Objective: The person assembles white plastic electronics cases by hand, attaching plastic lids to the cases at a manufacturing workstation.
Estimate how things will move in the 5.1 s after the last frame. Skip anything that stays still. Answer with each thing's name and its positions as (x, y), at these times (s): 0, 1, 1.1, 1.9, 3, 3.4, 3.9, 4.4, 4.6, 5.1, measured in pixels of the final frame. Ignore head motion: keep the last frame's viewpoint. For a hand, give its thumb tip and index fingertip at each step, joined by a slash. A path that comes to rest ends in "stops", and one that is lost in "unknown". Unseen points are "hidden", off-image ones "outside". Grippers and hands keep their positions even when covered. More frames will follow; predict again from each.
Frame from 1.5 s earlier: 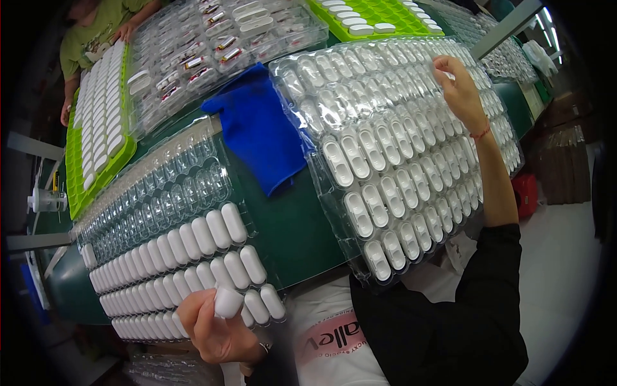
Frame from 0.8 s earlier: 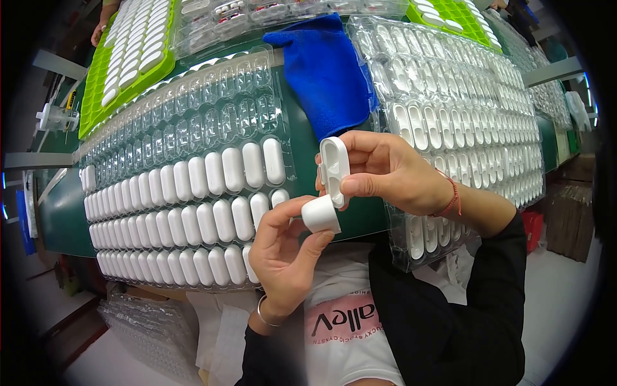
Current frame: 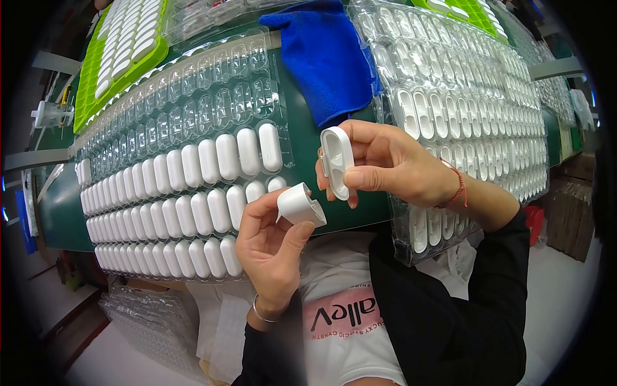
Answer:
white earbud case body: (301, 207) (303, 200) (304, 201) (308, 196) (324, 71) outside outside outside outside hidden
white oval case lid: (337, 163) (337, 179) (336, 180) (334, 184) (324, 37) outside outside outside outside hidden
white earbud case body: (80, 173) (80, 173) (80, 173) (80, 173) (80, 173) (80, 173) (84, 166) (70, 164) (87, 127) (323, 206)
white oval case lid: hidden hidden hidden hidden hidden hidden hidden hidden (504, 86) (401, 124)
left hand: (309, 225)/(282, 193) (310, 219)/(283, 183) (311, 219)/(283, 184) (310, 213)/(291, 182) (296, 206)/(280, 168) (235, 215)/(223, 195) (89, 172)/(86, 172) (76, 163)/(72, 162) (85, 142)/(77, 131) (326, 218)/(302, 190)
right hand: (345, 182)/(322, 157) (341, 182)/(328, 185) (341, 181)/(328, 185) (336, 195)/(327, 186) (357, 67)/(343, 55) outside (453, 19)/(446, 13) (528, 100)/(527, 97) (506, 88)/(509, 88) (408, 134)/(390, 102)

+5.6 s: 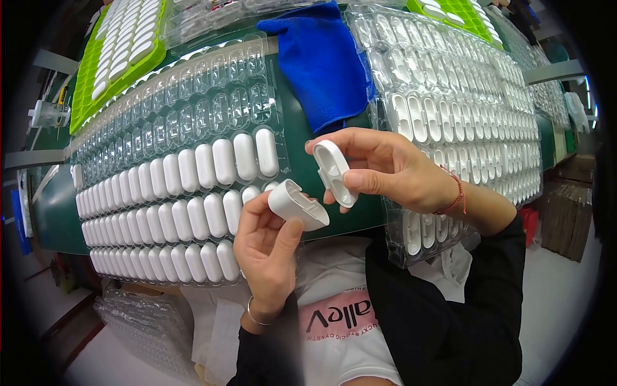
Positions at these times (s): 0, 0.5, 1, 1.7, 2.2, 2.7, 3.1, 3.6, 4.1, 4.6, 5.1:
white earbud case body: (298, 206) (297, 206) (291, 201) (304, 189) (306, 189) (312, 201) (317, 199) (318, 204) (321, 207) (267, 200) outside
white oval case lid: (335, 173) (338, 175) (337, 181) (338, 192) (338, 193) (340, 191) (338, 190) (339, 189) (341, 184) (267, 167) outside
left hand: (300, 224)/(281, 192) (295, 221)/(276, 191) (290, 215)/(265, 185) (324, 213)/(314, 186) (324, 210)/(314, 187) (310, 214)/(283, 168) (319, 214)/(292, 172) (325, 222)/(292, 186) (325, 228)/(294, 189) (278, 223)/(240, 193) (186, 226)/(167, 212)
right hand: (345, 181)/(315, 159) (348, 187)/(327, 160) (348, 188)/(326, 170) (347, 194)/(324, 184) (347, 198)/(323, 180) (349, 204)/(329, 179) (345, 206)/(331, 183) (345, 209)/(337, 187) (346, 197)/(331, 183) (307, 215)/(295, 196) (193, 1)/outside

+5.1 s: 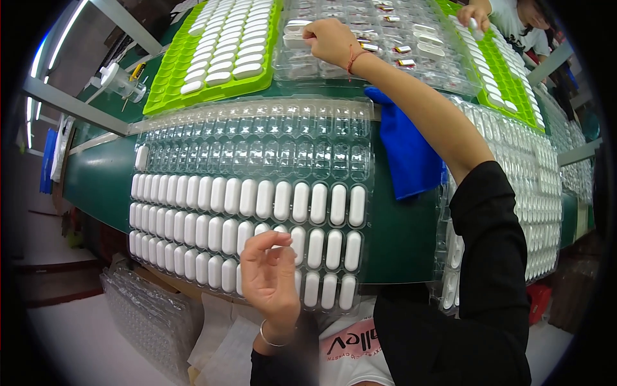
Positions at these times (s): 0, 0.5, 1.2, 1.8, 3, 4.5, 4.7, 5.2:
white earbud case body: (142, 157) (143, 155) (220, 143) (406, 265) (382, 253) (392, 254) (390, 257) (389, 248)
white oval case lid: hidden hidden (538, 180) (448, 224) (423, 239) (414, 248) (414, 248) (403, 227)
left hand: (288, 251)/(274, 235) (140, 160)/(137, 159) (215, 161)/(212, 138) (411, 275)/(408, 255) (388, 270)/(375, 241) (403, 272)/(392, 248) (400, 274)/(391, 244) (392, 264)/(385, 233)
right hand: (311, 44)/(308, 41) (388, 112)/(382, 107) (537, 184)/(538, 181) (448, 240)/(445, 203) (429, 249)/(412, 231) (418, 263)/(413, 239) (420, 263)/(412, 240) (417, 264)/(421, 245)

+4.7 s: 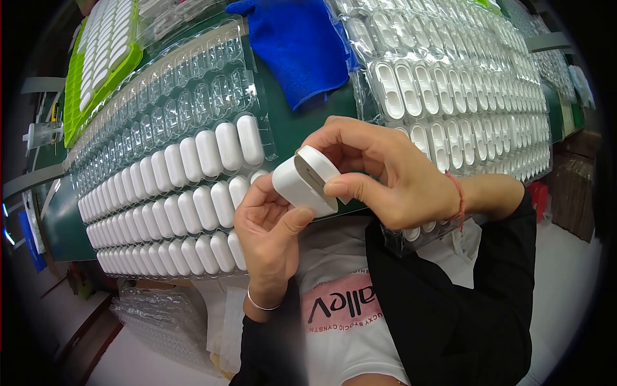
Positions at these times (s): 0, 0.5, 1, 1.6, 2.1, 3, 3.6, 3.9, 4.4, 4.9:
white earbud case body: (302, 188) (289, 178) outside outside outside hidden hidden hidden hidden hidden
white oval case lid: (321, 168) (293, 144) outside outside outside hidden hidden hidden hidden hidden
white earbud case body: hidden (74, 209) (74, 209) (76, 224) (74, 203) (258, 207) (261, 205) (263, 197) (273, 193) (279, 192)
white oval case lid: hidden hidden hidden hidden hidden (407, 72) (295, 158) (294, 161) (302, 176) (305, 173)
left hand: (309, 213)/(290, 172) (293, 201)/(277, 159) unknown
right hand: (334, 189)/(308, 159) (320, 195)/(304, 166) outside outside (531, 64)/(529, 59) (416, 88)/(396, 61) (319, 155)/(300, 143) (320, 157)/(298, 146) (315, 168)/(299, 168) (314, 166)/(299, 167)

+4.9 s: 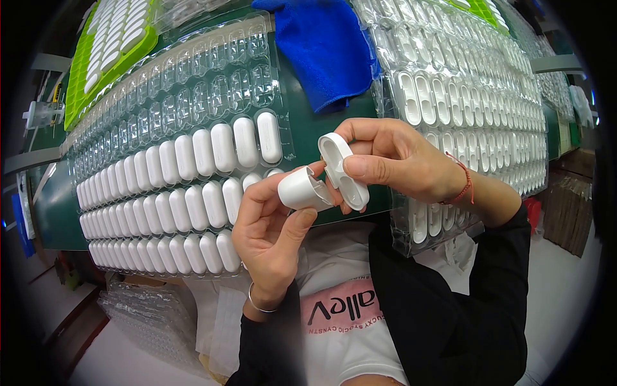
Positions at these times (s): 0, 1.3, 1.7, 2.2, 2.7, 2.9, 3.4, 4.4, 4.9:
white earbud case body: (305, 190) (317, 181) (320, 183) (305, 183) outside outside outside hidden hidden
white oval case lid: (343, 172) (338, 172) (340, 168) (312, 144) outside outside outside hidden hidden
white earbud case body: hidden hidden hidden (75, 198) (75, 198) (75, 198) (84, 194) (206, 216) (316, 170)
white oval case lid: hidden hidden hidden hidden hidden hidden hidden (492, 34) (348, 124)
left hand: (311, 212)/(288, 176) (313, 197)/(306, 165) (319, 203)/(308, 170) (306, 201)/(295, 163) (262, 215)/(255, 198) (232, 218)/(226, 203) (80, 205)/(79, 198) (217, 224)/(179, 200) (315, 194)/(288, 152)
right hand: (349, 167)/(325, 167) (339, 180)/(330, 167) (339, 176)/(333, 163) (334, 206)/(325, 173) outside outside (470, 34)/(465, 29) (492, 34)/(493, 38) (363, 133)/(347, 115)

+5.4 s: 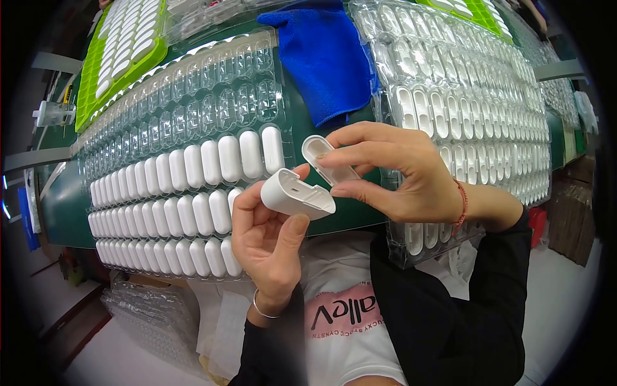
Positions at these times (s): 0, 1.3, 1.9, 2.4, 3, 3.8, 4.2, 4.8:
white earbud case body: (298, 195) (316, 192) (307, 194) outside outside outside outside hidden
white oval case lid: (330, 162) (329, 159) (309, 159) outside outside outside outside hidden
white earbud case body: hidden hidden (90, 196) (90, 196) (90, 196) (206, 157) (205, 229) (305, 189)
white oval case lid: hidden hidden hidden hidden hidden (520, 70) (520, 45) (341, 152)
left hand: (302, 214)/(271, 178) (320, 213)/(296, 180) (314, 218)/(288, 184) (258, 220)/(246, 191) (96, 206)/(93, 202) (188, 176)/(189, 151) (215, 237)/(175, 216) (309, 214)/(275, 163)
right hand: (344, 191)/(328, 164) (347, 182)/(338, 170) (341, 178)/(323, 168) outside outside (517, 69)/(519, 68) (512, 49)/(512, 52) (356, 169)/(340, 148)

